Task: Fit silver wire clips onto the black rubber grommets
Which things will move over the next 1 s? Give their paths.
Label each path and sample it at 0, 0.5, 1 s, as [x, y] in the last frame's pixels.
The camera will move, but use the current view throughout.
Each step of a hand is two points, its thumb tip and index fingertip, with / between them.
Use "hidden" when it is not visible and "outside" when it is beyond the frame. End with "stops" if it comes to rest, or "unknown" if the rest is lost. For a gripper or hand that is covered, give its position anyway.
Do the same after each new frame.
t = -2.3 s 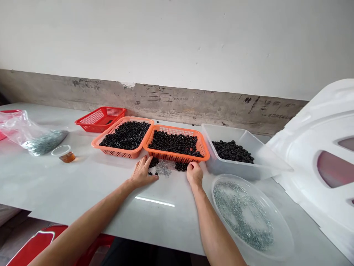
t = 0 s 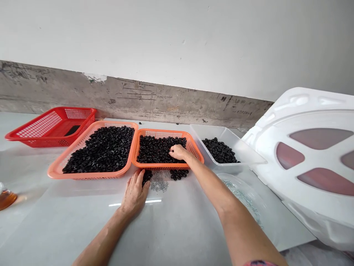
handful of black rubber grommets: [172, 151] [186, 176] [185, 182]
right hand: [169, 153]/[170, 152] [184, 169]/[183, 172] [184, 183]/[183, 178]

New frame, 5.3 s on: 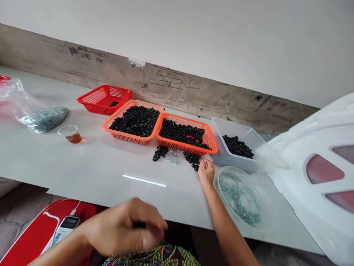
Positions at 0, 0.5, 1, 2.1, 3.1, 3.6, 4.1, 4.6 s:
black rubber grommet: hidden hidden [152, 157] [166, 163] [167, 164] [169, 167] [170, 170] [172, 189]
left hand: [150, 237]/[160, 222] [158, 152]/[157, 151] [157, 157]/[157, 155] [168, 164]/[169, 163] [168, 166]/[169, 165] [168, 169]/[171, 168] [169, 173]/[171, 171] [170, 191]/[174, 191]
right hand: [203, 160]/[202, 160] [184, 166]/[181, 166] [178, 164]/[179, 161] [176, 161]/[176, 161] [175, 162]/[175, 166] [172, 164]/[173, 169] [174, 161]/[173, 165] [161, 162]/[158, 161]

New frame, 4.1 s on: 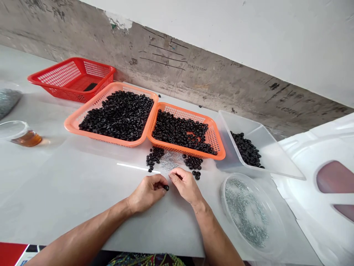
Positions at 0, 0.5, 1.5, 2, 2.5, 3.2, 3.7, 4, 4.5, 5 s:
black rubber grommet: [166, 188] [168, 220] [164, 180] [164, 179] [164, 179] [165, 181] [164, 184] [161, 184] [164, 184] [167, 188]
silver wire clip: hidden hidden [169, 177] [168, 178] [168, 178] [168, 182] [166, 183] [163, 183] hidden hidden
left hand: [164, 192]/[167, 188] [165, 224]/[170, 221] [164, 185]/[165, 180] [165, 182]/[165, 178] [164, 182]/[164, 176] [161, 184]/[166, 182] [160, 187]/[166, 189] [157, 188]/[163, 189] [162, 186]/[165, 187] [165, 187]/[170, 190]
right hand: [171, 174]/[170, 179] [154, 172]/[150, 171] [171, 177]/[169, 174] [171, 179]/[168, 177] [170, 180]/[169, 180] [172, 183]/[169, 187] [168, 185]/[167, 186] [168, 186]/[166, 191] [165, 186]/[166, 186] [171, 191]/[161, 186]

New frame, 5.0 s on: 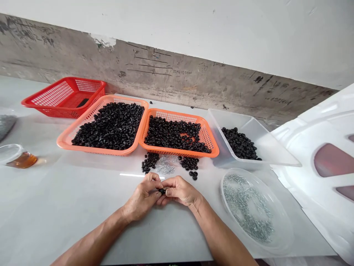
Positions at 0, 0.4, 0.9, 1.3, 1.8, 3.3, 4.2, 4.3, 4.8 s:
left hand: [160, 191]/[165, 194] [159, 187]/[163, 186] [157, 188]/[162, 191] [157, 191]/[164, 194] [155, 195]/[161, 198] [161, 188]/[162, 184] [155, 192]/[160, 198] [154, 193]/[159, 198] [159, 192]/[164, 192]
right hand: [165, 194]/[156, 191] [163, 186]/[163, 186] [167, 189]/[165, 193] [167, 188]/[164, 188] [165, 193]/[162, 189] [167, 188]/[165, 188] [164, 191]/[162, 191] [164, 191]/[161, 192] [164, 192]/[163, 188]

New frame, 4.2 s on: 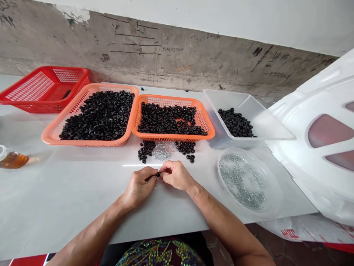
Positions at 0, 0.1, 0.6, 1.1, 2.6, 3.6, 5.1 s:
left hand: [153, 177]/[159, 181] [153, 178]/[158, 182] [157, 176]/[162, 176] [161, 179]/[165, 172] [155, 168]/[157, 164] [160, 171]/[161, 168] [156, 173]/[156, 166]
right hand: [163, 175]/[160, 175] [162, 176]/[159, 176] [162, 176]/[161, 172] [161, 183]/[154, 179] [235, 131]/[220, 128] [192, 161]/[192, 157] [172, 159]/[171, 160]

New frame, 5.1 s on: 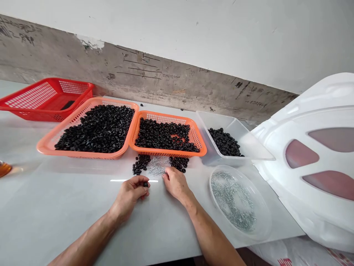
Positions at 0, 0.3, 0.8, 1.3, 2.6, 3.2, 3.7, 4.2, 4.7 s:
black rubber grommet: [145, 184] [142, 181] [146, 186] [148, 188] [155, 200] hidden hidden [149, 191] [152, 192]
silver wire clip: hidden hidden [160, 177] [156, 183] [154, 184] [164, 173] [164, 174] [159, 182] [156, 192]
left hand: [149, 188]/[150, 181] [149, 183]/[149, 174] [147, 184]/[153, 179] [155, 190]/[151, 186] [151, 183]/[150, 186] [169, 229]/[178, 224] [161, 208]/[165, 211] [154, 195]/[153, 184] [155, 195]/[153, 188]
right hand: [166, 174]/[164, 175] [167, 175]/[165, 179] [163, 176]/[161, 181] [158, 182]/[157, 185] [157, 183]/[155, 187] [165, 172]/[164, 175] [165, 173]/[164, 177] [161, 183]/[160, 186] [159, 191]/[156, 193]

